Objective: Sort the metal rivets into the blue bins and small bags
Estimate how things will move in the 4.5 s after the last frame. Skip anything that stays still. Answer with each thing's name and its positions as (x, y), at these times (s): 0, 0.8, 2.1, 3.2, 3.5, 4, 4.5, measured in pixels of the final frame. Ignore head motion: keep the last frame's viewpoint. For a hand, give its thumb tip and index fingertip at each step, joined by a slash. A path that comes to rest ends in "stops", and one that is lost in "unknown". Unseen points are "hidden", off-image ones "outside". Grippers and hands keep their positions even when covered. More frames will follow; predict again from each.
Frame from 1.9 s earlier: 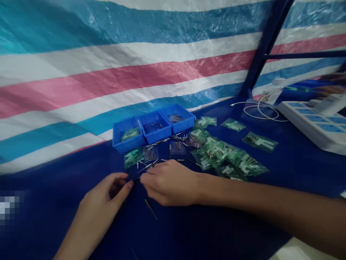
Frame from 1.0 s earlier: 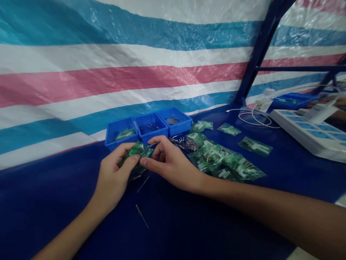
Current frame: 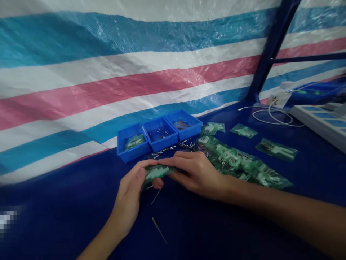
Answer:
green plastic bag of parts: (157, 172) (161, 174) (158, 165) (161, 173) (156, 165) (159, 172) (158, 171)
left hand: (143, 166)/(157, 164) (147, 168)/(148, 195) (147, 173)/(142, 154) (154, 177)/(158, 167) (150, 170)/(150, 182) (153, 177)/(158, 166) (148, 171)/(153, 183)
right hand: (166, 170)/(156, 167) (166, 173)/(161, 173) (163, 165)/(173, 183) (163, 161)/(175, 183) (161, 173)/(170, 174) (163, 168)/(176, 183) (164, 177)/(169, 180)

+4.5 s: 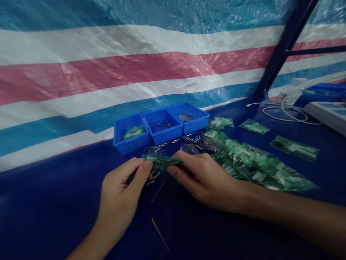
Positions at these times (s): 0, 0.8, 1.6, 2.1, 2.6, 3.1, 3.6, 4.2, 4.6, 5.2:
green plastic bag of parts: (161, 162) (164, 162) (156, 166) (166, 166) (159, 158) (157, 159) (134, 133) (131, 134) stops
silver metal rivet: hidden hidden hidden hidden hidden hidden hidden outside outside (166, 201)
left hand: (148, 162)/(153, 177) (151, 168)/(157, 159) (144, 160)/(148, 161) (144, 174)/(165, 163) (149, 164)/(154, 170) (150, 163)/(155, 151) (125, 133)/(129, 128) outside/(172, 241) outside (175, 187)/(185, 200)
right hand: (167, 170)/(174, 174) (169, 151)/(171, 165) (162, 183)/(156, 160) (165, 160)/(163, 143) (163, 164)/(168, 174) (170, 149)/(173, 173) (165, 162)/(166, 185) (167, 204)/(158, 208) (164, 212)/(154, 217) (165, 172)/(171, 190)

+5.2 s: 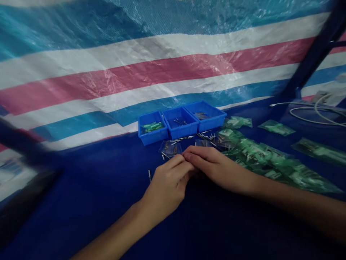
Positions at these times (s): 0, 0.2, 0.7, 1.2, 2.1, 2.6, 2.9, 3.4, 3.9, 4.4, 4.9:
silver metal rivet: (184, 174) (188, 155) (191, 145) (187, 155) (183, 148) (188, 151) (190, 144) (190, 145) hidden hidden hidden
left hand: (191, 167)/(199, 178) (187, 154)/(189, 148) (178, 151)/(176, 143) (185, 158)/(192, 151) (180, 150)/(181, 147) (185, 154)/(188, 152) (185, 156)/(192, 150) (185, 161)/(194, 150) (182, 156)/(184, 146) (189, 158)/(189, 159) (194, 159)/(189, 168)
right hand: (184, 155)/(188, 169) (185, 145)/(189, 162) (190, 147)/(186, 143) (186, 152)/(185, 154) (186, 147)/(189, 157) (180, 163)/(189, 173) (186, 154)/(186, 163) (183, 153)/(189, 164) (183, 160)/(186, 163) (186, 146)/(195, 157) (187, 147)/(193, 156)

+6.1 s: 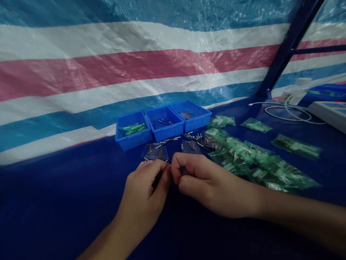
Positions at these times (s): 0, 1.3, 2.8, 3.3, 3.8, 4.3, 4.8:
small clear bag of rivets: (191, 148) (191, 148) (191, 148) (191, 148) (187, 154) (175, 154) (173, 163)
left hand: (168, 168)/(171, 185) (174, 167)/(175, 179) (160, 157)/(161, 154) (153, 159)/(160, 155) (157, 161)/(164, 158) (172, 166)/(172, 158) (168, 163)/(171, 171)
right hand: (179, 185)/(182, 187) (174, 178)/(177, 168) (170, 162)/(169, 174) (165, 117)/(167, 121) (196, 154)/(176, 152) (175, 160)/(177, 162) (175, 176)/(180, 184)

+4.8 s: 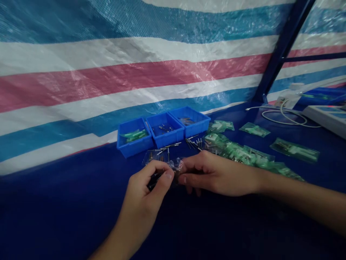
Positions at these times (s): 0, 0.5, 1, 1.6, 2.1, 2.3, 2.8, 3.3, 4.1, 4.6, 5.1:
small clear bag of rivets: (176, 170) (178, 175) (175, 164) (177, 170) (178, 171) (180, 165) (175, 176) (176, 168) (171, 166) (172, 166) (172, 159)
left hand: (171, 170)/(175, 178) (176, 171)/(180, 185) (175, 173)/(181, 174) (175, 174)/(184, 174) (179, 180)/(184, 182) (178, 181)/(180, 173) (161, 166)/(165, 164) (173, 170)/(176, 176) (158, 164)/(169, 158) (167, 167)/(166, 163) (162, 173)/(172, 159)
right hand: (178, 183)/(184, 191) (178, 189)/(190, 194) (177, 171)/(185, 184) (177, 174)/(182, 183) (177, 175)/(186, 186) (176, 166)/(186, 179) (186, 175)/(166, 153) (177, 167)/(182, 178) (181, 163)/(178, 170) (178, 167)/(172, 169) (176, 163)/(171, 160)

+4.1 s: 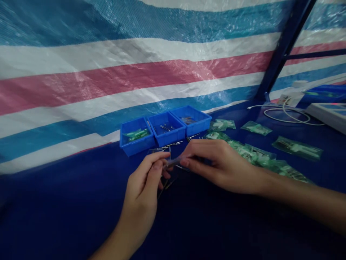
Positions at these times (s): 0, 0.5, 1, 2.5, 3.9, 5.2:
small clear bag of rivets: (173, 162) (174, 163) (174, 156) (189, 120) stops
silver metal rivet: (182, 168) (182, 168) (182, 168) (184, 171) (177, 174) (180, 170)
left hand: (160, 161)/(171, 156) (169, 164)/(168, 161) (164, 170)/(174, 156) (170, 176)/(180, 175) (182, 173)/(188, 183) (176, 172)/(179, 194)
right hand: (183, 160)/(180, 167) (180, 164)/(174, 166) (178, 160)/(173, 157) (191, 173)/(194, 170) (178, 168)/(181, 169) (182, 174)/(182, 180)

